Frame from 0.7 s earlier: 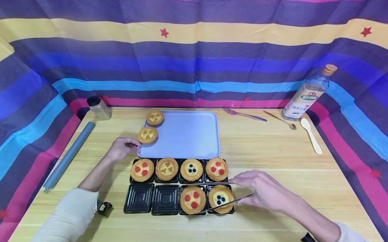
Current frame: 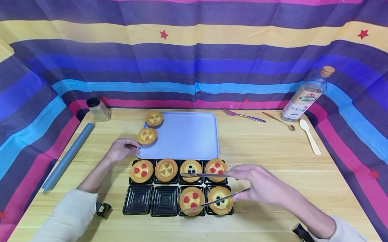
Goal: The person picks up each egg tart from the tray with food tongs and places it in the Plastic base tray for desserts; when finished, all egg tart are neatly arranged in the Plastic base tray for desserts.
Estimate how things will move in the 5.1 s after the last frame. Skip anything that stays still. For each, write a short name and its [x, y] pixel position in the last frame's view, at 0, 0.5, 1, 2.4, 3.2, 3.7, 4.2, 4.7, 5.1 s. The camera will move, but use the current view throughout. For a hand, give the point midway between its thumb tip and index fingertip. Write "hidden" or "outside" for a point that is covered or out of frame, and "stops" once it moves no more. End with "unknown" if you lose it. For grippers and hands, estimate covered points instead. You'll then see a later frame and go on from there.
metal food tongs: [216, 188] [201, 159] [184, 139] [166, 134] [180, 133] [190, 140] [203, 150] [203, 169] [195, 187]
egg tart with yellow fruit wedges: [147, 136] [147, 136] [147, 136] [147, 136] [159, 136] [166, 142] [175, 152] [171, 173] [164, 194]
right hand: [227, 189] [214, 161] [192, 141] [173, 136] [188, 136] [198, 142] [213, 153] [213, 173] [207, 189]

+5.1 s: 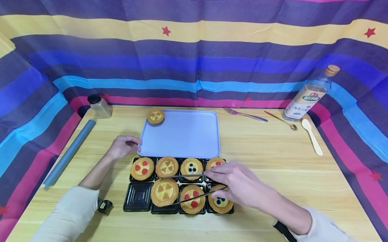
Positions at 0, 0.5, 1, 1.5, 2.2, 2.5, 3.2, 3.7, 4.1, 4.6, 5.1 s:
metal food tongs: [196, 186] [193, 192] [193, 192] [193, 193] [185, 161] [181, 143] [178, 118] [174, 116] [171, 116] [171, 117] [175, 119]
right hand: [208, 188] [203, 193] [204, 193] [204, 193] [196, 162] [192, 145] [184, 120] [181, 121] [177, 122] [177, 122] [181, 123]

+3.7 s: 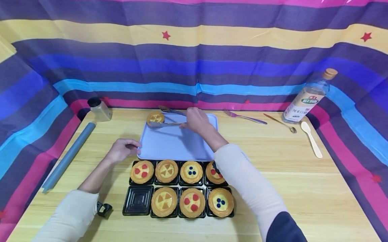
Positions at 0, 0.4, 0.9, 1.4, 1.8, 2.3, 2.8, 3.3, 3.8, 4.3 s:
metal food tongs: [174, 118] [171, 119] [171, 119] [175, 122] [179, 126] [187, 139] [188, 161] [176, 183] [165, 194] [163, 195]
egg tart with yellow fruit wedges: [156, 119] [156, 119] [155, 119] [158, 122] [160, 126] [165, 139] [162, 162] [146, 187] [137, 199] [136, 200]
right hand: [181, 124] [177, 125] [177, 125] [180, 125] [185, 129] [197, 142] [199, 164] [188, 185] [175, 196] [171, 196]

